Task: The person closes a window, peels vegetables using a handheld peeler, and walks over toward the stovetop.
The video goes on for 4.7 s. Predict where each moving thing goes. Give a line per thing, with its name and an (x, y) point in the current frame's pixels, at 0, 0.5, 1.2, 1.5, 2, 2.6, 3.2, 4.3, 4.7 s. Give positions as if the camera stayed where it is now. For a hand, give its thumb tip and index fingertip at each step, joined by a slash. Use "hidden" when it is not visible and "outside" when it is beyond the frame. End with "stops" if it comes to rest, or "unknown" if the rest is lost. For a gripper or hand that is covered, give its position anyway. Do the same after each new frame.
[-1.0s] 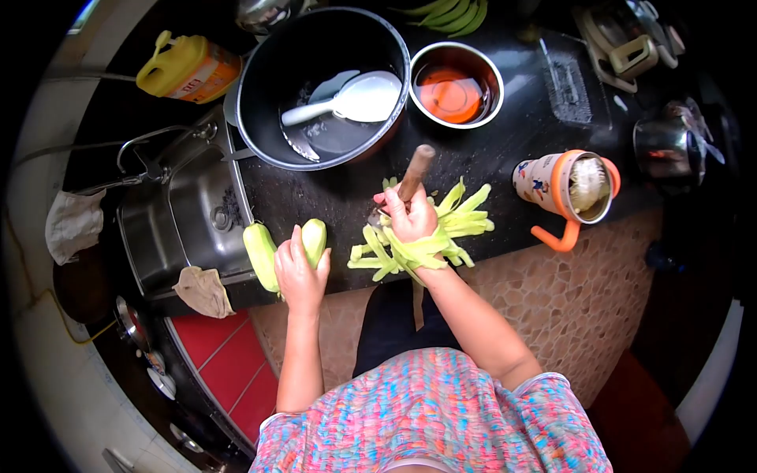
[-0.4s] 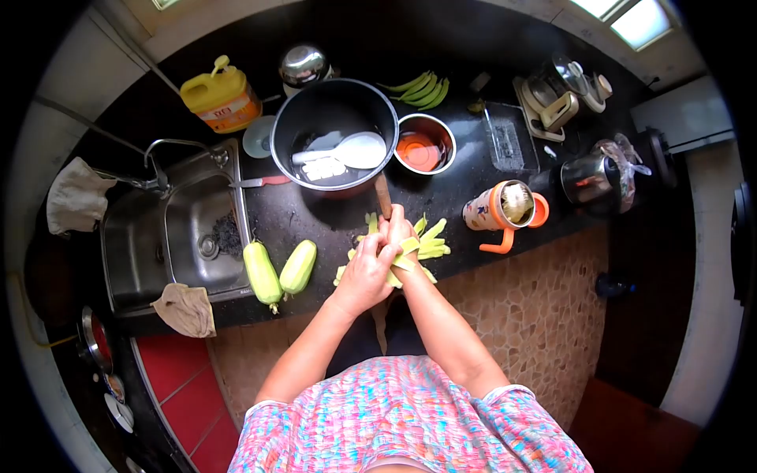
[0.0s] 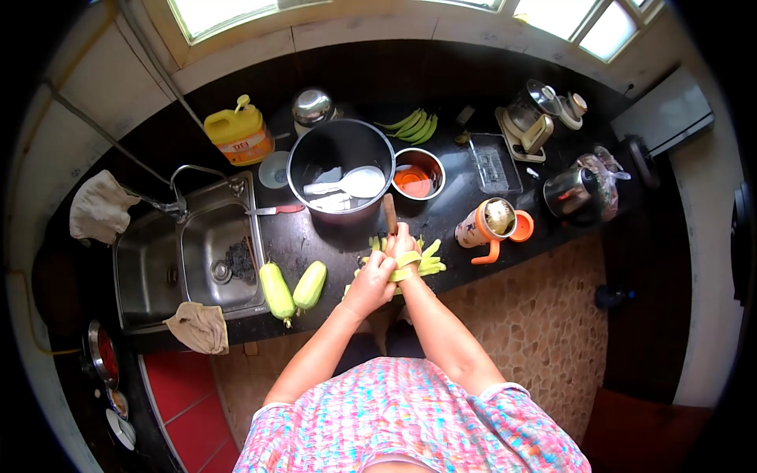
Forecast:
wooden-handled peeler: (392, 225) (424, 233) (371, 260) (375, 267) (383, 271) (354, 270) (357, 280) (334, 278) (342, 278)
bunch of green peel strips: (403, 266) (381, 285) stops
left hand: (390, 280)/(393, 267) (368, 283)/(363, 255) (370, 254)/(367, 249) (375, 266)/(368, 266) (384, 272)/(377, 270) (355, 276)/(349, 273) (342, 278)/(349, 277) (307, 279)/(316, 271) (315, 277)/(327, 271)
right hand: (389, 236)/(396, 227) (417, 228)/(417, 225) (389, 264)/(389, 258) (398, 282)/(400, 271) (403, 282)/(408, 273) (397, 259)/(388, 249) (401, 269)/(391, 266) (374, 279)/(364, 271) (369, 287)/(366, 285)

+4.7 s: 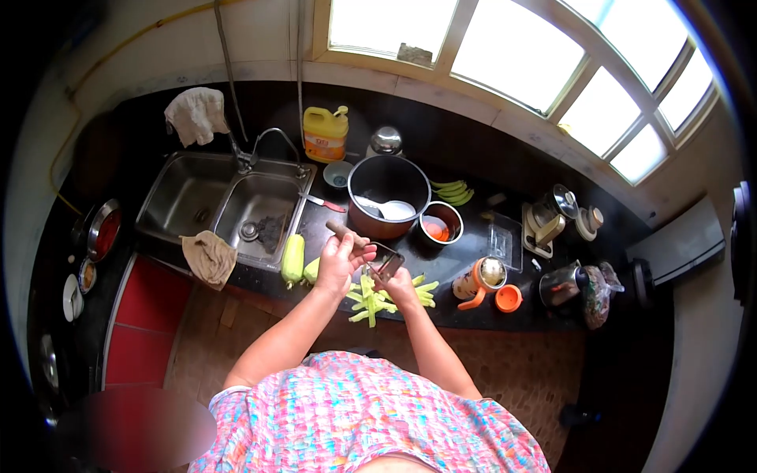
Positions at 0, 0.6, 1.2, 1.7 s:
wooden-handled peeler: (364, 245) (308, 272) (152, 380) (94, 367)
left hand: (347, 234)/(356, 235) (299, 262)/(302, 266) (149, 392)/(151, 384) unknown
right hand: (374, 274)/(372, 273) (393, 294)/(391, 273) (167, 389)/(158, 379) (92, 367)/(91, 365)

